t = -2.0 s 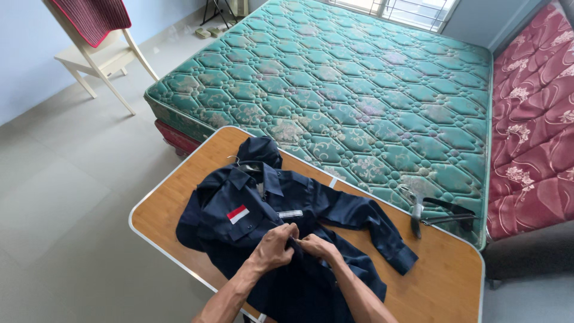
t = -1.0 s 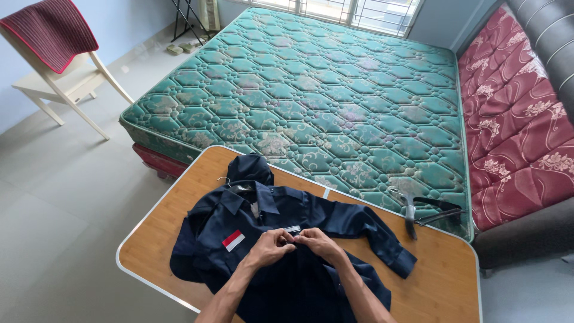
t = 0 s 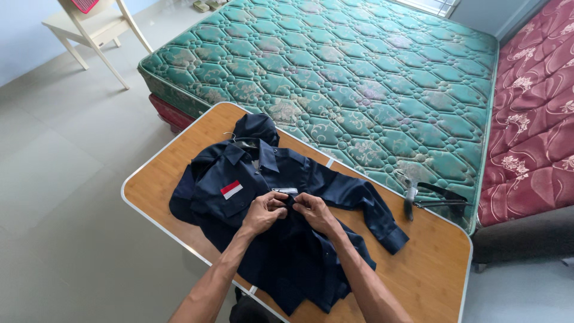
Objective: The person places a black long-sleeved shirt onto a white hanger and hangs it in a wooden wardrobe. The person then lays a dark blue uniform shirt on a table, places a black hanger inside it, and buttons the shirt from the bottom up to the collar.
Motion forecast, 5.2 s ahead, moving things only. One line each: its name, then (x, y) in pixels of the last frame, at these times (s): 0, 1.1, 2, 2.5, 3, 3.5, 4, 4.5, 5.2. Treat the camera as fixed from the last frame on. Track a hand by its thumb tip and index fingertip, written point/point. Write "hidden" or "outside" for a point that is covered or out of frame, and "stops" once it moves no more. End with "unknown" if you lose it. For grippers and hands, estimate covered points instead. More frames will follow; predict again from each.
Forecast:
dark blue uniform shirt: (274, 211) (276, 212) (276, 208) (277, 207) (278, 207) (275, 205) (270, 199) (268, 192) (269, 191)
left hand: (285, 210)/(287, 196) (284, 209)/(286, 203) (290, 200)/(292, 198) (298, 200)/(296, 198) (291, 205)/(293, 194) (274, 207)/(273, 196) (268, 201)/(269, 198) (262, 190)/(259, 181) (274, 183)/(276, 179)
right hand: (293, 206)/(295, 204) (290, 215)/(291, 207) (295, 203)/(299, 203) (300, 200)/(304, 199) (295, 208)/(296, 202) (298, 209)/(291, 200) (278, 207)/(282, 208) (281, 198)/(283, 205) (281, 183)/(283, 189)

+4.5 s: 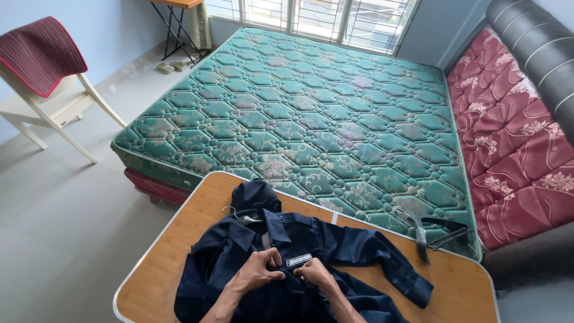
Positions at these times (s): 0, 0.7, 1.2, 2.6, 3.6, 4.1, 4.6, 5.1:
dark blue uniform shirt: (285, 271) (289, 272) (297, 279) (292, 271) (283, 265) (284, 266) (285, 266) (288, 269)
left hand: (284, 277)/(278, 266) (293, 265)/(294, 258) (300, 277)/(297, 255) (305, 261)/(306, 258) (280, 267)/(284, 243) (278, 267)/(279, 258) (280, 258)/(281, 254) (281, 258)/(279, 256)
right hand: (296, 271)/(300, 278) (298, 259)/(301, 264) (303, 277)/(305, 274) (305, 260)/(309, 261) (304, 266)/(304, 265) (281, 263)/(284, 272) (293, 253)/(296, 258) (300, 252)/(300, 253)

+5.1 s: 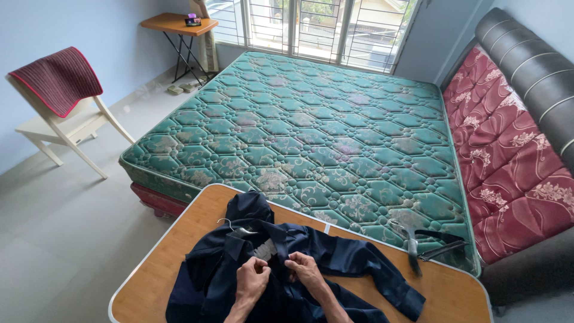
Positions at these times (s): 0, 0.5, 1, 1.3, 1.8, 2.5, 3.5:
right hand: (287, 260)/(287, 262) (280, 262)/(284, 266) (272, 265)/(277, 267) (268, 264)/(273, 266) (268, 259)/(271, 262) (269, 273)/(272, 268) (272, 263)/(275, 265)

